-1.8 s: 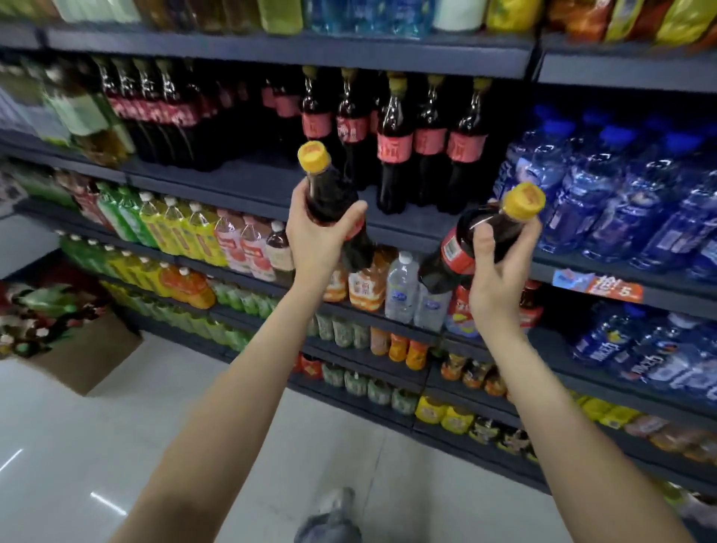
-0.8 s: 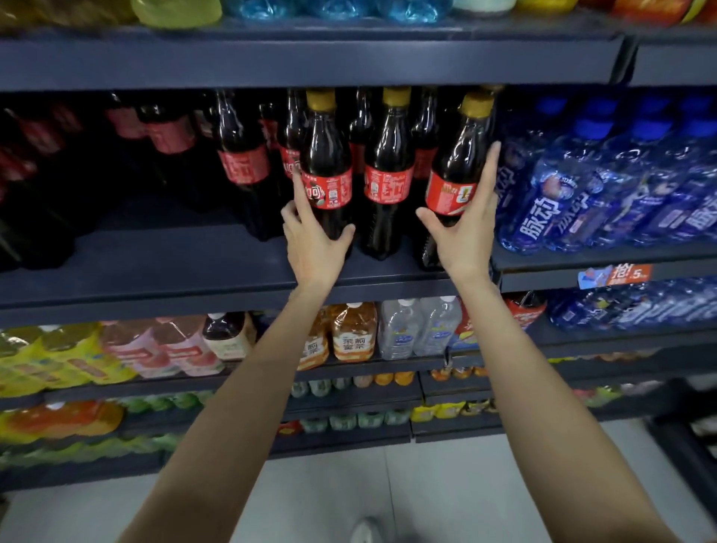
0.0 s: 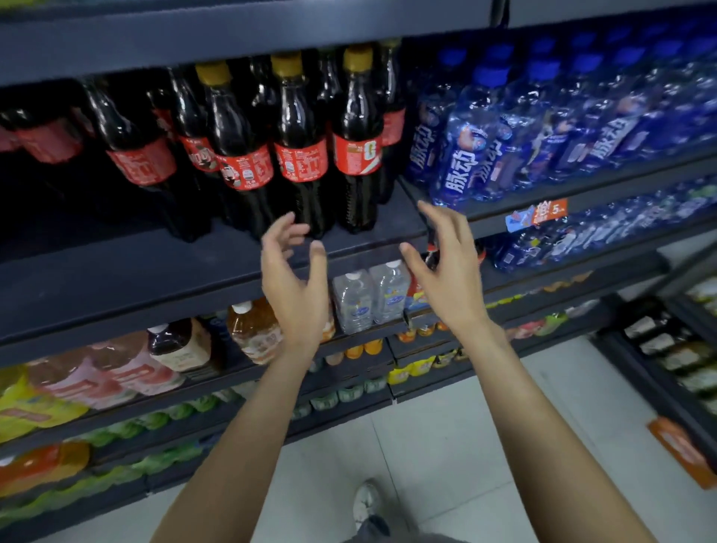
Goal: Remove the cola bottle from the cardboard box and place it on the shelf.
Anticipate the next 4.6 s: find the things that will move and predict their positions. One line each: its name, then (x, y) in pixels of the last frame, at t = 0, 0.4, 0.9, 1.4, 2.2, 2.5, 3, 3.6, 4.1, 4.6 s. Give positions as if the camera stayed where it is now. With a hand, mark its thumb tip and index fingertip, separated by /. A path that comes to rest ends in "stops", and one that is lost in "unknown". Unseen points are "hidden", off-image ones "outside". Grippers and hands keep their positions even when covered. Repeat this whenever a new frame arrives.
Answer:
left hand: (314, 241)/(292, 216) (633, 423)/(633, 398) outside outside outside outside outside outside outside outside
right hand: (405, 242)/(422, 202) (664, 451)/(657, 435) outside outside outside outside outside outside outside outside

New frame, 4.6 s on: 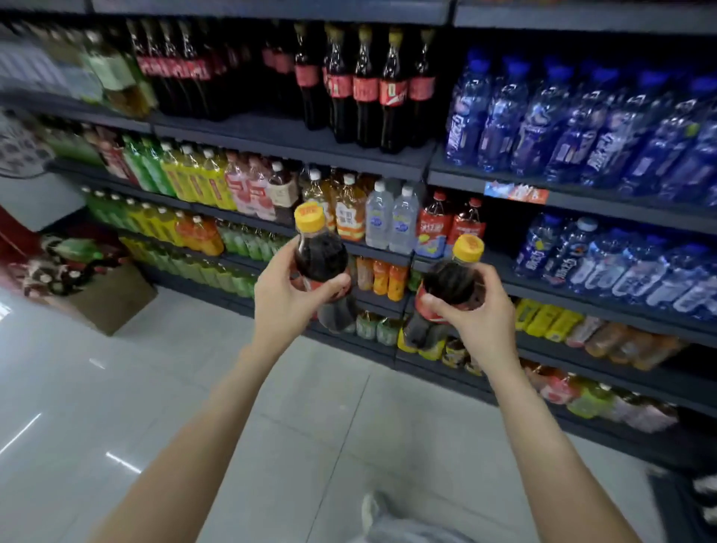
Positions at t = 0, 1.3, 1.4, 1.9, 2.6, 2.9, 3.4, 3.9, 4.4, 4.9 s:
cola bottle with yellow cap: (325, 269) (339, 88) (341, 91) (306, 85) (313, 83) stops
cola bottle with yellow cap: (445, 293) (425, 101) (424, 100) (419, 96) stops
left hand: (347, 276)/(316, 240) (350, 100)/(327, 67) (350, 110)/(328, 76) (314, 105)/(293, 78) (310, 104)/(299, 90) (338, 126)/(346, 117) (409, 405)/(420, 408) outside unknown
right hand: (423, 298)/(454, 268) (402, 132)/(438, 106) (402, 133)/(438, 104) (362, 127)/(379, 100) (346, 134)/(356, 117) (362, 158)/(371, 138) (430, 465)/(449, 460) outside unknown

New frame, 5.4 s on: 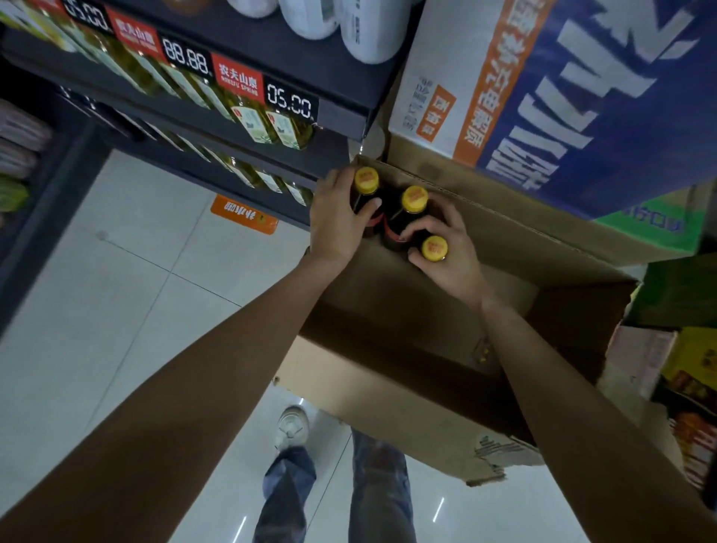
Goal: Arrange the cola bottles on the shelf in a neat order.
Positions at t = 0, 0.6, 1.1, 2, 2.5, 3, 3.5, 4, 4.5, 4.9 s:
cola bottle with yellow cap: (366, 197) (352, 239) outside hidden hidden hidden hidden hidden hidden hidden
cola bottle with yellow cap: (403, 217) (430, 238) outside hidden hidden hidden hidden hidden hidden hidden
cola bottle with yellow cap: (431, 249) (416, 291) outside hidden hidden hidden hidden hidden hidden hidden
left hand: (375, 200)/(358, 173) (349, 229)/(339, 206) unknown
right hand: (410, 251)/(406, 234) (400, 273)/(408, 220) unknown

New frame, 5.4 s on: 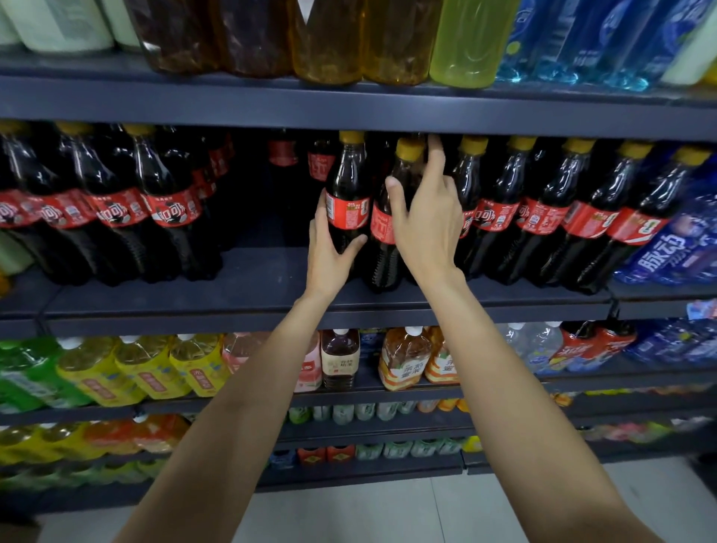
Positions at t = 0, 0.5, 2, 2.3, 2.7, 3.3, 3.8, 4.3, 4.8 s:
cola bottle with yellow cap: (283, 153) (283, 153) (268, 156) (278, 154) (244, 166) (253, 146) (253, 146) (241, 151) (241, 151)
left hand: (364, 236)/(323, 194) (370, 252)/(315, 207) (191, 237)/(132, 185) (204, 236)/(142, 189) (201, 233)/(139, 189) (200, 234)/(140, 191) (202, 233)/(145, 192) (253, 219)/(246, 196) (363, 239)/(331, 187)
right hand: (396, 173)/(434, 135) (391, 225)/(421, 161) (267, 196)/(283, 162) (271, 187)/(267, 151) (254, 202)/(253, 166) (248, 178)/(277, 147) (249, 183)/(279, 143) (285, 215)/(280, 194) (349, 260)/(375, 227)

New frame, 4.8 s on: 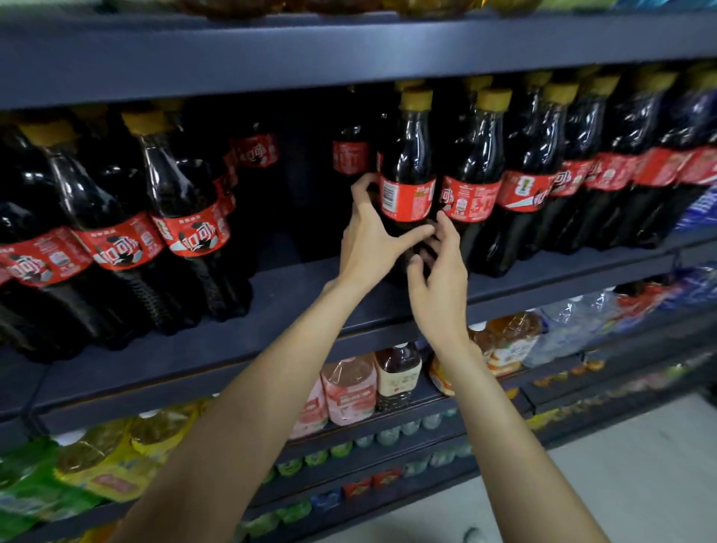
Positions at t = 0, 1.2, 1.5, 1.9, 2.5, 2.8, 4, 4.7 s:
cola bottle with yellow cap: (383, 160) (383, 160) (383, 160) (399, 176) (267, 190) (268, 190) hidden (279, 186)
cola bottle with yellow cap: (407, 195) (261, 172) (260, 169) (260, 169) hidden hidden hidden hidden
cola bottle with yellow cap: (470, 196) (470, 196) (470, 196) (469, 197) (375, 200) (358, 203) (256, 215) (256, 215)
left hand: (433, 229)/(379, 176) (242, 259)/(232, 232) (378, 222)/(342, 182) (414, 209)/(365, 166) (292, 218)/(238, 186) (301, 248)/(262, 191) (226, 271)/(158, 235) (353, 188)/(312, 162)
right hand: (417, 258)/(440, 213) (269, 214)/(292, 177) (442, 231)/(473, 214) (423, 228)/(506, 185) (349, 247)/(397, 192) (338, 250)/(378, 191) (248, 268)/(280, 201) (375, 220)/(379, 171)

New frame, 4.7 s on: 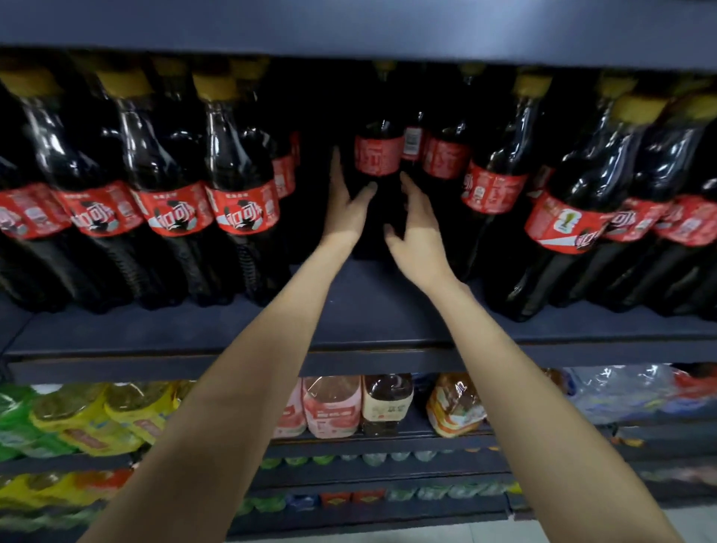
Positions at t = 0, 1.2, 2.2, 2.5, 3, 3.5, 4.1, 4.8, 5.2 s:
cola bottle with yellow cap: (568, 222) (568, 222) (564, 221) (565, 221) (432, 194) (335, 157) (308, 149) hidden hidden
cola bottle with yellow cap: (379, 156) (326, 134) (329, 132) (329, 132) hidden hidden hidden hidden hidden
cola bottle with yellow cap: (493, 188) (493, 188) (490, 191) (486, 191) (336, 236) (284, 248) (336, 225) (315, 174) (315, 176)
left hand: (371, 190)/(335, 155) (280, 210)/(231, 164) (505, 239)/(457, 170) (505, 230)/(459, 175) (372, 279)/(308, 213) (323, 294)/(236, 236) (378, 253)/(292, 216) (346, 254)/(305, 206) (332, 250)/(303, 196)
right hand: (389, 229)/(404, 175) (320, 171)/(352, 138) (514, 247)/(611, 223) (511, 252)/(599, 226) (389, 226)/(458, 187) (301, 186)/(357, 147) (346, 183)/(354, 155) (310, 191)/(332, 121) (321, 188)/(343, 144)

